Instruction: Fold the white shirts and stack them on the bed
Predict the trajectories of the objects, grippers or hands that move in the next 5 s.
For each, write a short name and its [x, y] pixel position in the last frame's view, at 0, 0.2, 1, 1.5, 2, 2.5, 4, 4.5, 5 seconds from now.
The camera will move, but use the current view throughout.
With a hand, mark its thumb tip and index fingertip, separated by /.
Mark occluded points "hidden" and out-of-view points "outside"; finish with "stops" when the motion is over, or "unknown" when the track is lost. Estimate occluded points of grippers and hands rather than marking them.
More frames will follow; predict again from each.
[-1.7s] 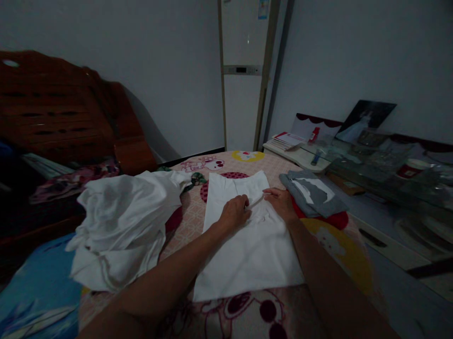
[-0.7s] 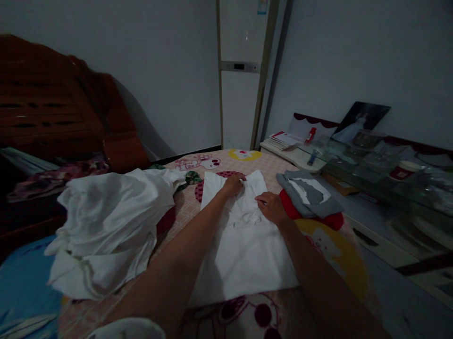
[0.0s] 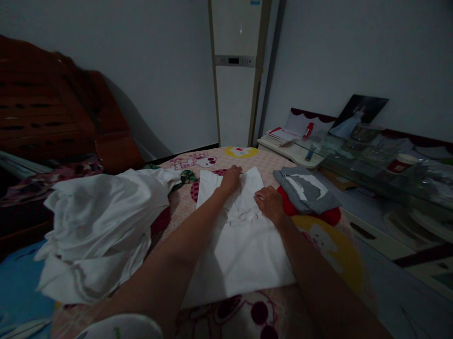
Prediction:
white shirt: [239, 234] [238, 234] [239, 232] [239, 232] [242, 242] [240, 233] [239, 235] [238, 207] [238, 199]
left hand: [237, 178]/[243, 175] [249, 191]/[251, 186] [243, 214]/[246, 200] [233, 213]/[239, 197] [252, 241]/[257, 218] [224, 233]/[225, 227] [220, 237]/[230, 235] [216, 177]/[222, 178] [217, 168]/[221, 168]
right hand: [255, 197]/[254, 200] [255, 198]/[252, 198] [255, 199]/[251, 193] [255, 199]/[251, 194] [255, 199]/[251, 194] [258, 198]/[254, 194] [261, 231]/[263, 230] [255, 174]/[250, 174] [249, 165]/[246, 165]

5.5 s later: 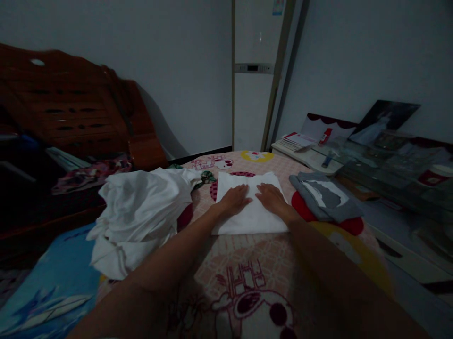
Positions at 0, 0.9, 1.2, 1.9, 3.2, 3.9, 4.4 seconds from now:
left hand: [248, 197]/[248, 186] [218, 213]/[211, 220] [225, 217]/[214, 221] [222, 227]/[220, 223] [222, 188]/[219, 186] [224, 184]/[222, 181] [220, 185]/[219, 179]
right hand: [258, 193]/[257, 187] [292, 209]/[296, 220] [290, 217]/[302, 226] [292, 223]/[306, 233] [288, 189]/[285, 193] [276, 183]/[275, 182] [277, 182]/[277, 181]

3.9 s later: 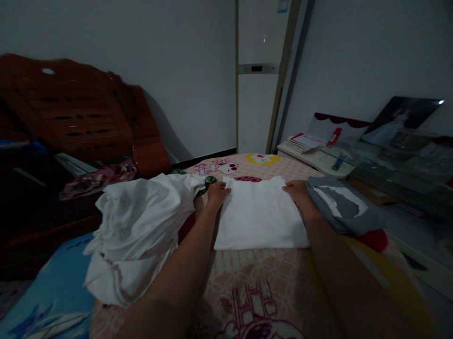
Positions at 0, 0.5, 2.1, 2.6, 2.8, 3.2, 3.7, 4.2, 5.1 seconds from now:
white shirt: [258, 214] [258, 214] [259, 213] [262, 215] [262, 222] stops
left hand: [229, 190]/[227, 186] [225, 191]/[224, 185] [229, 189]/[225, 184] [226, 200]/[228, 197] [225, 209]/[228, 207] [227, 209]/[228, 206] [228, 219]/[230, 214] [226, 221]/[228, 216] [230, 222]/[218, 225]

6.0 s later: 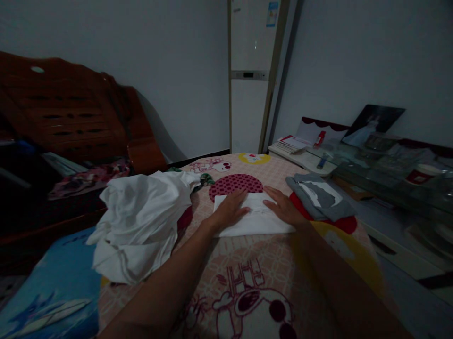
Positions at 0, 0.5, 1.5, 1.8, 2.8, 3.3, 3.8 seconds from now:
left hand: [247, 208]/[247, 192] [249, 217]/[251, 203] [250, 217]/[251, 201] [249, 217]/[251, 200] [219, 198]/[219, 197] [220, 202]/[214, 200] [223, 200]/[212, 199]
right hand: [266, 201]/[261, 191] [258, 214]/[254, 199] [258, 214]/[255, 199] [259, 214]/[255, 199] [280, 198]/[278, 200] [276, 200]/[279, 196] [277, 198]/[278, 195]

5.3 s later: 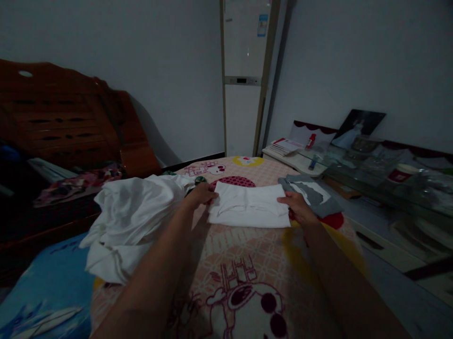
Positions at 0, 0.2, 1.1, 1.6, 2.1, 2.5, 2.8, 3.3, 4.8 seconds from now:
white shirt: [248, 204] [268, 192] [316, 188] [311, 191] [308, 194] stops
white shirt: [142, 204] [142, 204] [142, 204] [142, 204] [142, 204] [142, 203] [143, 201] [198, 202] [219, 190]
left hand: [218, 195]/[217, 198] [239, 175]/[241, 176] [296, 168]/[300, 161] [282, 180]/[284, 173] [222, 187]/[225, 181] [170, 196]/[170, 191] [176, 186]/[178, 187] [244, 197]/[244, 197] [223, 201]/[227, 203]
right hand: [279, 199]/[280, 197] [296, 194]/[298, 194] [332, 202]/[329, 202] [333, 201]/[336, 204] [264, 200]/[260, 199] [246, 206]/[244, 207] [246, 207]/[243, 208] [247, 204]/[245, 199] [282, 188]/[282, 183]

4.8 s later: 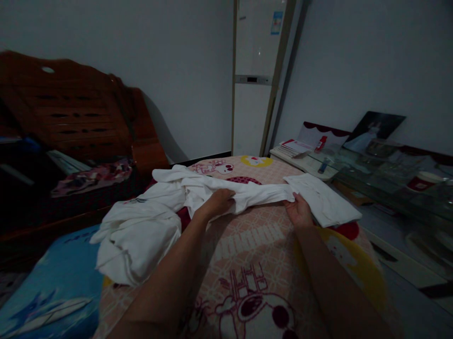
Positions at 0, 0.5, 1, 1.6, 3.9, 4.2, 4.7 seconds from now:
white shirt: [226, 190] [240, 201] [255, 197] [258, 194] [249, 199] [253, 199] [256, 212]
left hand: [231, 202]/[235, 204] [247, 187]/[255, 191] [229, 180]/[229, 177] [252, 216]/[244, 193] [236, 202]/[233, 203] [239, 193]/[237, 190] [225, 183]/[219, 182]
right hand: [292, 192]/[293, 186] [265, 208]/[264, 195] [288, 189]/[285, 189] [287, 189]/[285, 186] [266, 204]/[272, 208] [283, 192]/[282, 187] [294, 183]/[295, 179]

